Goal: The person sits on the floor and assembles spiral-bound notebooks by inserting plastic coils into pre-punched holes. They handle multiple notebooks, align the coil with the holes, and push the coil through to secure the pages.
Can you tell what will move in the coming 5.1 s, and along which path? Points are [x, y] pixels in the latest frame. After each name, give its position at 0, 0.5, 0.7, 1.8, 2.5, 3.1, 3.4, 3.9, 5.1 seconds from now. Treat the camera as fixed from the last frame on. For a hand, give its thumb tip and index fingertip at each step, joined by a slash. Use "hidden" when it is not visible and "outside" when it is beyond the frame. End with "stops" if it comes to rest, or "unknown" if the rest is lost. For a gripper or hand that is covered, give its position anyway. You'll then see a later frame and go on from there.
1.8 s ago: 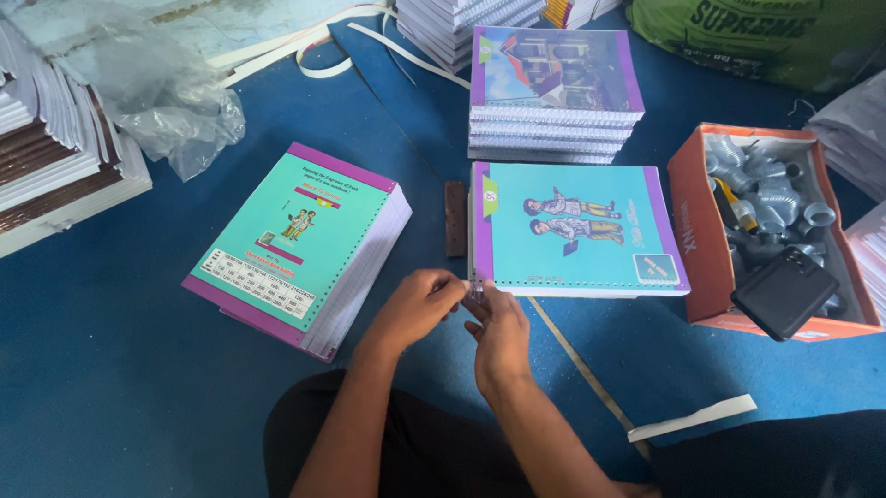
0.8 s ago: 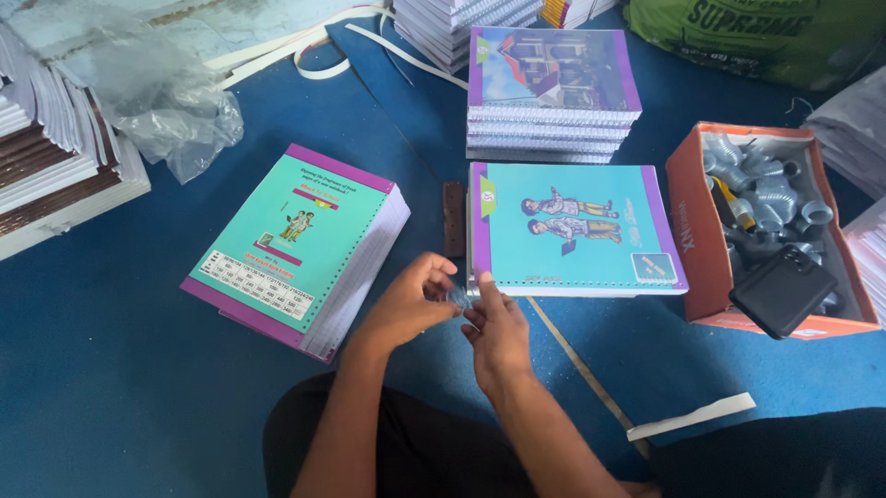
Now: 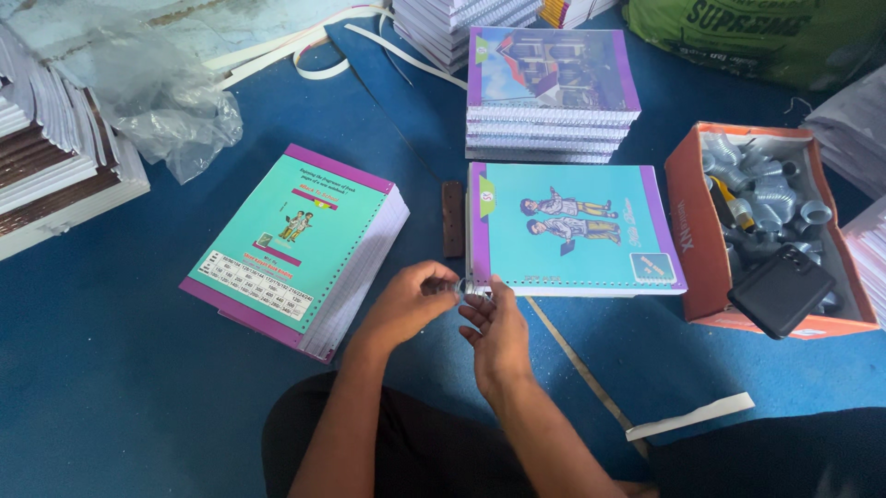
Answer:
left hand: [457, 297]/[457, 285] [463, 303]/[462, 287] [464, 288]/[464, 294] [464, 310]/[455, 282] [463, 297]/[451, 269] [464, 304]/[455, 261] [463, 282]/[458, 265] [468, 293]/[458, 261] [466, 299]/[451, 256]
right hand: [495, 282]/[477, 285] [492, 280]/[475, 290] [497, 277]/[477, 291] [487, 274]/[480, 287] [491, 277]/[483, 286] [503, 271]/[479, 291] [507, 277]/[490, 278] [504, 275]/[487, 278] [513, 280]/[489, 285]

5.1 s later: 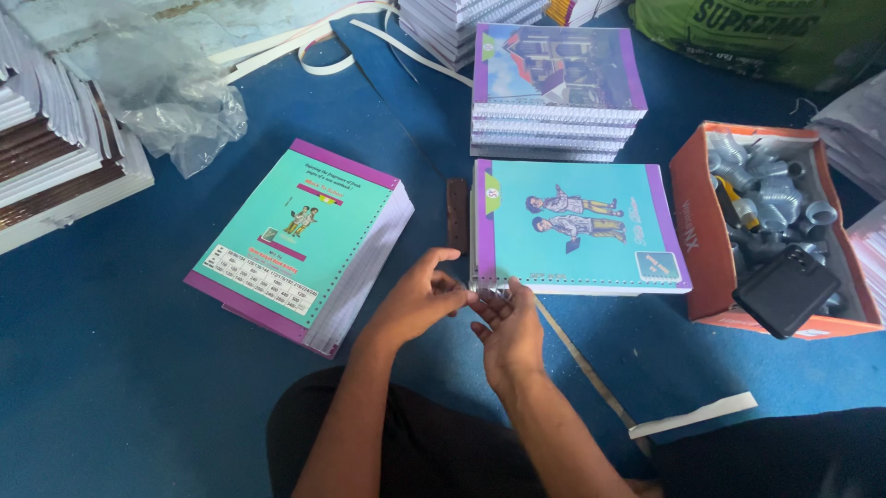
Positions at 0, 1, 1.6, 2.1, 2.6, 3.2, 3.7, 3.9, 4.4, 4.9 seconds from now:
right hand: [517, 280]/[492, 285] [516, 273]/[492, 288] [502, 270]/[498, 283] [489, 276]/[492, 283] [494, 279]/[488, 282] [522, 275]/[497, 283] [526, 267]/[493, 285] [510, 273]/[502, 269] [511, 275]/[502, 276] [507, 271]/[497, 286]

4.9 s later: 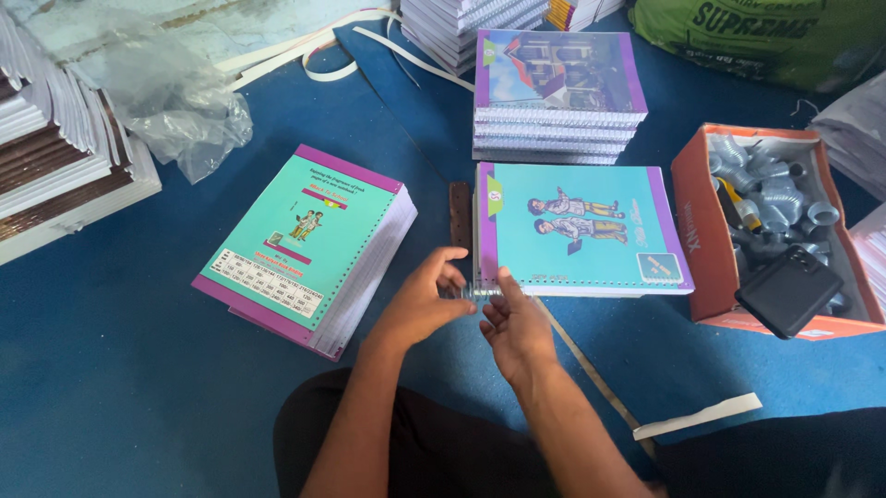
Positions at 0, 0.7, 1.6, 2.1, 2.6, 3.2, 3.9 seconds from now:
left hand: [478, 308]/[466, 252] [477, 296]/[471, 266] [480, 306]/[476, 267] [484, 288]/[472, 266] [484, 305]/[473, 285] stops
right hand: [507, 271]/[497, 286] [517, 272]/[502, 282] [534, 268]/[504, 291] [529, 276]/[507, 278] [559, 266]/[517, 280] [535, 261]/[519, 289] [559, 290]/[551, 304]

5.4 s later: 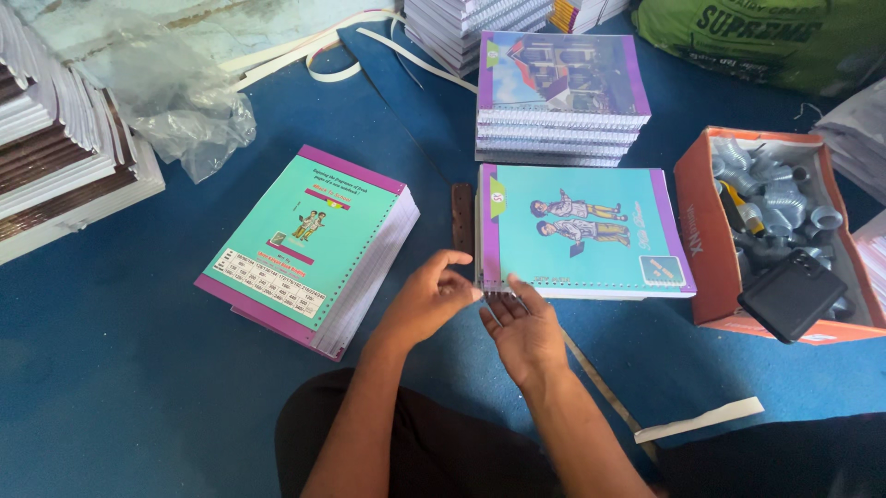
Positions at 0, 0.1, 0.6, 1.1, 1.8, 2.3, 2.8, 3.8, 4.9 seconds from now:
clear plastic spiral coil: [483, 290] [483, 289] [480, 288] [475, 290] [485, 294] [460, 290] [469, 290] [468, 292] [485, 289]
left hand: [479, 293]/[470, 261] [479, 287]/[472, 264] [478, 297]/[474, 271] [483, 305]/[476, 271] [482, 296]/[468, 259] [485, 312]/[467, 253] [474, 274]/[470, 268] [482, 300]/[470, 252] [482, 283]/[473, 261]
right hand: [517, 277]/[509, 278] [508, 284]/[508, 273] [514, 278]/[503, 280] [518, 274]/[502, 287] [546, 270]/[514, 296] [520, 281]/[515, 281] [511, 282]/[507, 275] [512, 270]/[502, 286] [551, 268]/[520, 294]

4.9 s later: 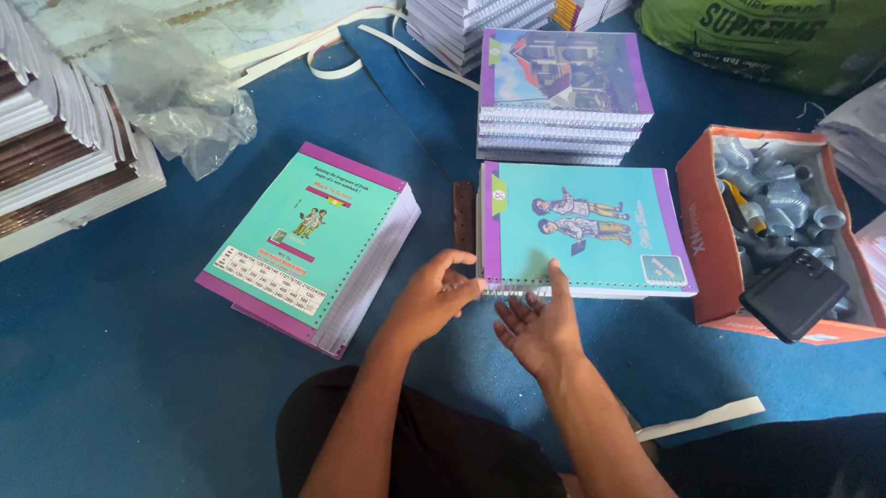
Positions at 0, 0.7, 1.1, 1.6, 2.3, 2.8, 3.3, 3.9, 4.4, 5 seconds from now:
clear plastic spiral coil: [487, 289] [482, 290] [467, 295] [478, 291] [481, 290] [487, 290] [474, 293] [468, 288] [459, 278] [472, 287]
left hand: [484, 283]/[475, 261] [484, 280]/[475, 271] [488, 314]/[479, 264] [482, 283]/[476, 269] [484, 279]/[479, 272] [488, 289]/[478, 269] [490, 305]/[479, 259] [470, 259]/[459, 249] [500, 318]/[495, 312] [499, 268]/[489, 277]
right hand: [553, 268]/[522, 294] [539, 278]/[523, 278] [531, 273]/[521, 283] [518, 287]/[516, 278] [532, 287]/[518, 280] [555, 277]/[530, 282] [559, 275]/[533, 295] [539, 278]/[531, 283] [538, 266]/[519, 293] [538, 296]/[539, 279]

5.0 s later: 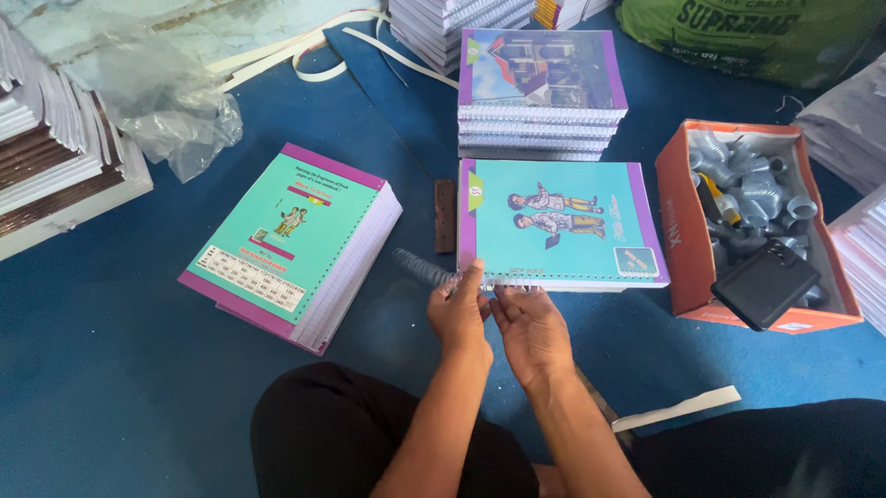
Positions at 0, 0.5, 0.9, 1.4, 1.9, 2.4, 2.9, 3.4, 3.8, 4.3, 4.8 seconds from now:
left hand: [477, 262]/[469, 273] [478, 279]/[459, 274] [480, 267]/[474, 274] [461, 277]/[462, 273] [472, 267]/[462, 277] [460, 272]/[452, 268] [468, 257]/[467, 273] [474, 278]/[450, 273] [445, 270]/[459, 269] [468, 262]/[471, 272] [451, 274]/[457, 271]
right hand: [515, 290]/[517, 273] [517, 272]/[513, 287] [544, 277]/[525, 277] [544, 265]/[517, 289] [546, 274]/[526, 275] [541, 270]/[519, 285] [522, 283]/[522, 278] [527, 267]/[517, 268] [515, 277]/[518, 275] [536, 275]/[521, 271] [547, 273]/[524, 272]

